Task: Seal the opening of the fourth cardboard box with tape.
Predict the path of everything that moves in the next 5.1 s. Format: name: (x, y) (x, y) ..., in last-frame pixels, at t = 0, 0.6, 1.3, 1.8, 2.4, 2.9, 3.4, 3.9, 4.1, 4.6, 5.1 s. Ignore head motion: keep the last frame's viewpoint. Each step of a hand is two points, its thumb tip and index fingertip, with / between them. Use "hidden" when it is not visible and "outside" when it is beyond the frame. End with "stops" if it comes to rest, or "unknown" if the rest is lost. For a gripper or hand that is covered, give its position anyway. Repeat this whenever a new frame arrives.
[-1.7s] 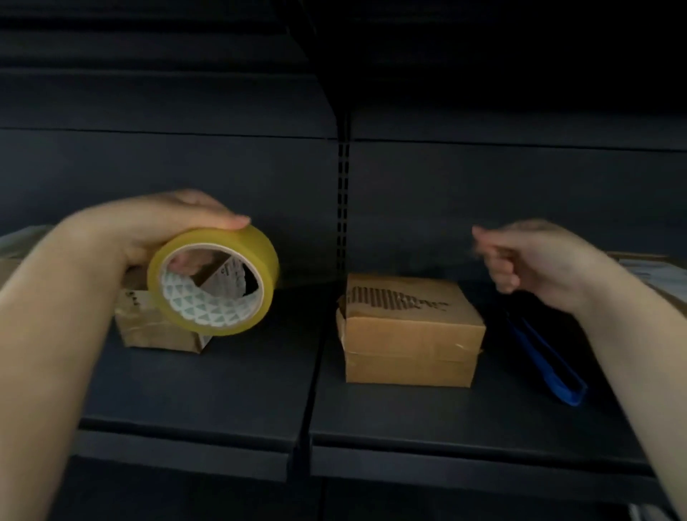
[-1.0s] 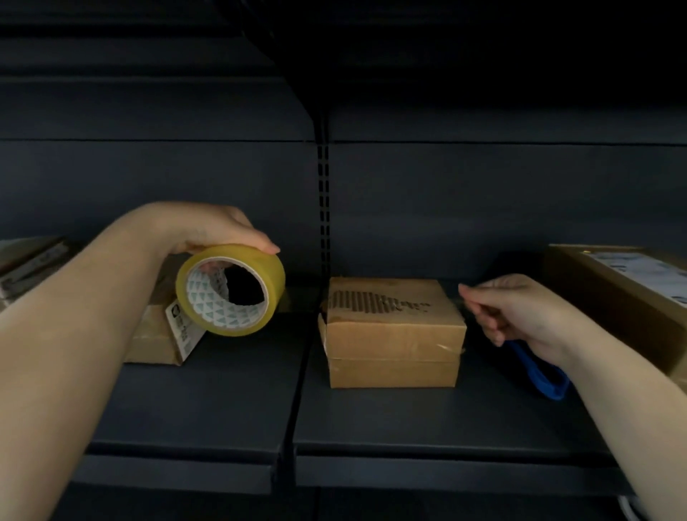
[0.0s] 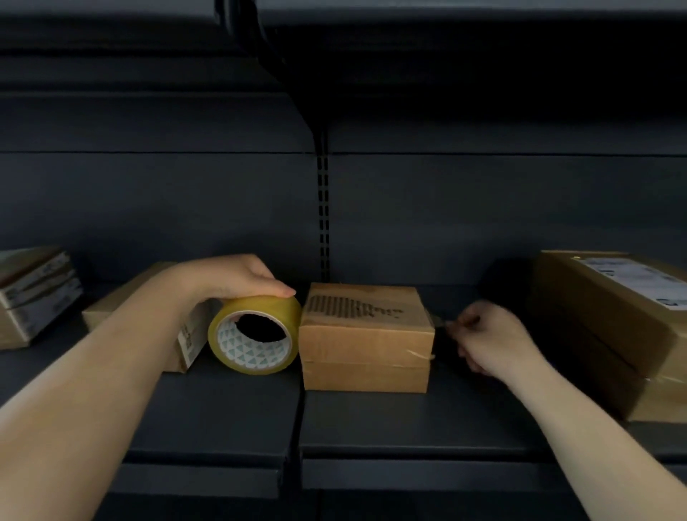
yellow tape roll: (254, 334) (239, 335) (232, 322) (261, 300) (266, 310) (311, 306) (310, 302) (273, 288) (279, 281) (247, 306) (256, 317)
small cardboard box with black print: (367, 337) (367, 337) (362, 329) (395, 321) (399, 349) (418, 341) (419, 342) (405, 328) (381, 327) (383, 324) (367, 332)
left hand: (298, 288)/(267, 309) (282, 286)/(265, 306) (257, 270)/(243, 297) (296, 248)/(268, 278) (338, 280)/(303, 291) (335, 254)/(320, 288) (348, 250)/(339, 273) (293, 231)/(271, 267) (283, 225)/(277, 262) (299, 270)/(278, 290) (310, 303)/(283, 295)
right hand: (439, 323)/(450, 335) (410, 323)/(412, 305) (314, 336)/(295, 258) (387, 314)/(374, 237) (338, 271)/(346, 261) (425, 282)/(432, 279) (361, 361)/(325, 241) (374, 309)/(345, 222) (374, 305)/(352, 246) (402, 316)/(380, 261) (398, 346)/(377, 284)

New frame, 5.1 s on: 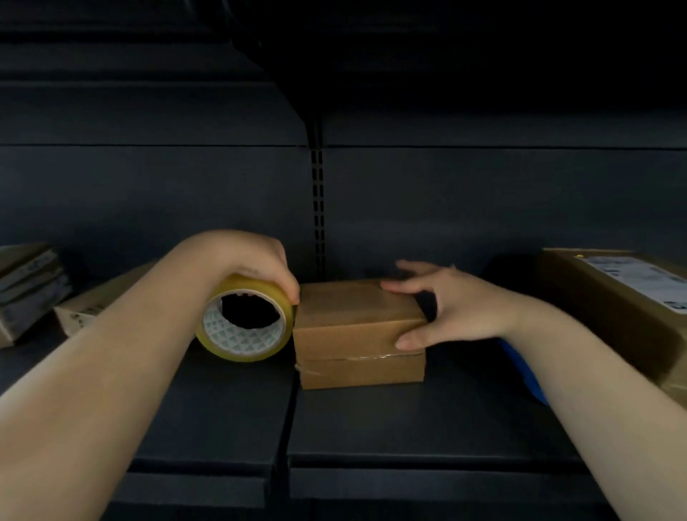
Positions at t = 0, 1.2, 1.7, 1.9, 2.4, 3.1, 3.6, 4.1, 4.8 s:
yellow tape roll: (245, 318) (223, 284) (305, 294) (299, 300) (225, 279) (254, 341) (357, 379) (389, 370) (390, 367)
small cardboard box with black print: (360, 334) (381, 317) (404, 322) (399, 322) (417, 319) (396, 331) (383, 300) (389, 297) (389, 297)
blue utility knife: (526, 371) (526, 371) (526, 371) (526, 371) (526, 371) (526, 371) (526, 371) (524, 358) (434, 305)
left hand: (301, 303)/(273, 295) (277, 253)/(254, 263) (356, 280)/(336, 278) (351, 283)/(331, 282) (286, 237)/(251, 255) (307, 316)/(319, 314) (378, 309)/(361, 295) (395, 306)/(386, 274) (388, 310)/(386, 273)
right hand: (391, 350)/(371, 283) (381, 292)/(368, 249) (384, 321)/(386, 261) (347, 326)/(331, 238) (435, 300)/(410, 228) (410, 301)/(398, 283) (376, 288)/(379, 256) (452, 284)/(471, 278) (421, 307)/(412, 298)

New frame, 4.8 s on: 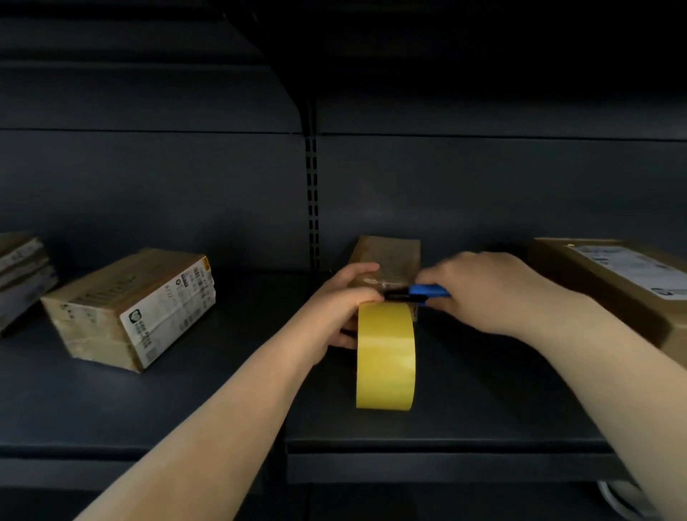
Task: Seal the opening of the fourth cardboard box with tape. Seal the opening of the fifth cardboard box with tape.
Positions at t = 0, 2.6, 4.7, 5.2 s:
yellow tape roll: (385, 356) (504, 366) (510, 329) (510, 329)
blue utility knife: (432, 292) outside outside outside
left hand: (384, 299)/(382, 263) (545, 287)/(554, 291) unknown
right hand: (417, 296)/(408, 288) outside unknown

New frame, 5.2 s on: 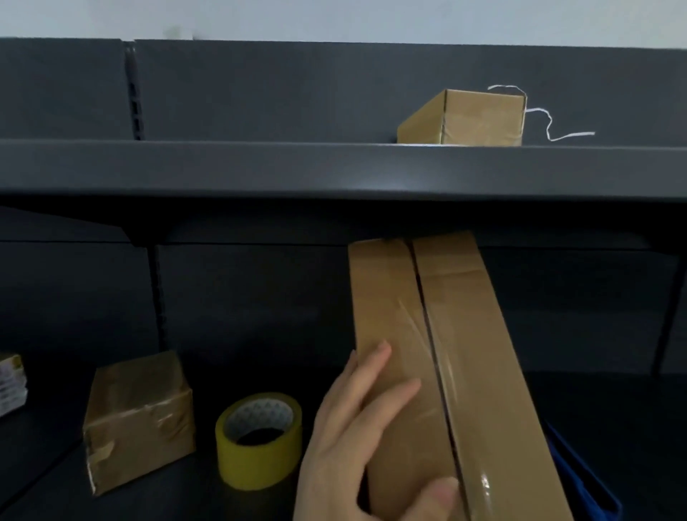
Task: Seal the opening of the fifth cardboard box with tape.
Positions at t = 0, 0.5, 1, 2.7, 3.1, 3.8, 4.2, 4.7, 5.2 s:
yellow tape roll: (259, 440) (259, 440) (259, 440) (125, 445) (196, 397) (200, 374) (205, 372) (210, 371) (231, 407)

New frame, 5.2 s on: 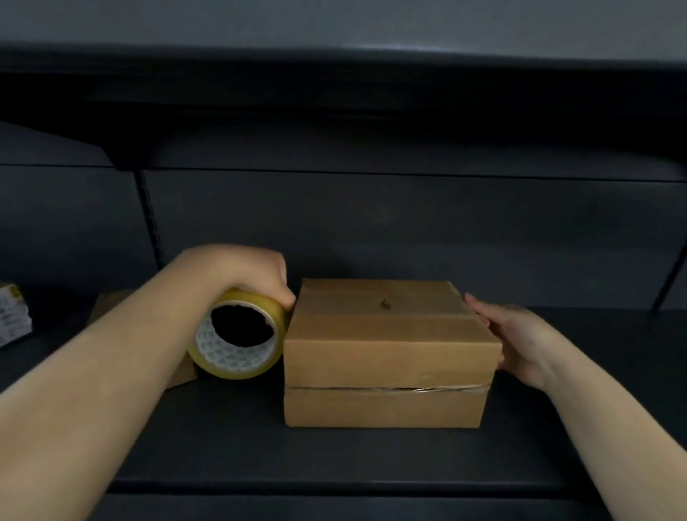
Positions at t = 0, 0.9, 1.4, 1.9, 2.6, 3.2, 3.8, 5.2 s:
yellow tape roll: (237, 333) (242, 345) (244, 247) (250, 283) (360, 267) (348, 310) (314, 362) (275, 337)
large cardboard box with white label: (390, 352) (385, 356) (377, 323) (423, 319) (500, 325) (501, 325) (499, 331) (464, 305)
left hand: (286, 304)/(266, 295) (299, 307)/(284, 309) (226, 212)/(243, 219) (307, 247)/(281, 253) (400, 220)/(394, 231) (396, 261)/(373, 285) (376, 313)/(340, 336) (335, 292)/(317, 303)
right hand: (457, 298)/(460, 329) (296, 364)/(282, 278) (321, 285)/(287, 210) (428, 255)/(383, 193) (395, 286)/(406, 266) (419, 276)/(407, 280) (430, 246)/(410, 248) (490, 223)/(479, 229)

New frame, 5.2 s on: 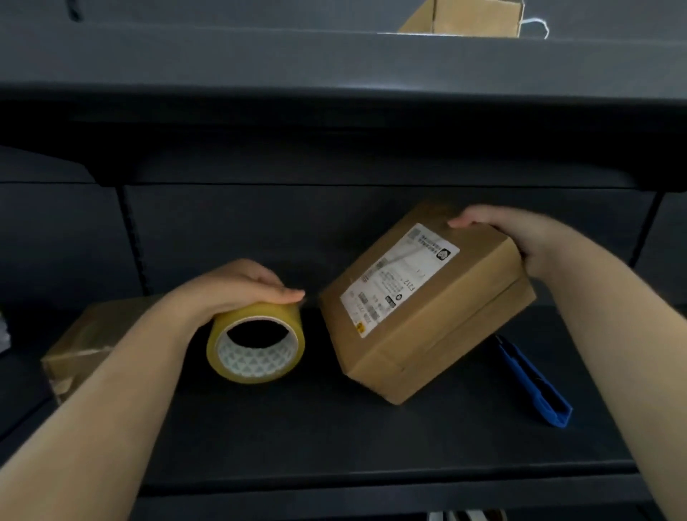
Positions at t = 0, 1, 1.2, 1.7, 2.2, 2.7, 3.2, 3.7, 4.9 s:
yellow tape roll: (255, 341) (256, 359) (254, 360) (236, 379) (245, 311) (244, 337) (292, 320) (302, 320) (268, 354)
large cardboard box with white label: (427, 303) (400, 345) (391, 344) (393, 343) (386, 320) (397, 306) (413, 303) (394, 313) (410, 297)
left hand: (311, 296)/(296, 308) (309, 308)/(294, 333) (285, 320)/(284, 333) (285, 332)/(265, 360) (229, 276)/(248, 286) (277, 280)/(278, 288) (322, 263)/(330, 278) (343, 267)/(337, 285) (316, 309)/(313, 305)
right hand: (449, 229)/(444, 235) (299, 396)/(316, 309) (293, 404)/(323, 324) (302, 376)/(335, 330) (315, 297)/(340, 261) (357, 255)/(376, 251) (429, 217)/(435, 245) (416, 211)/(455, 202) (420, 219)/(447, 209)

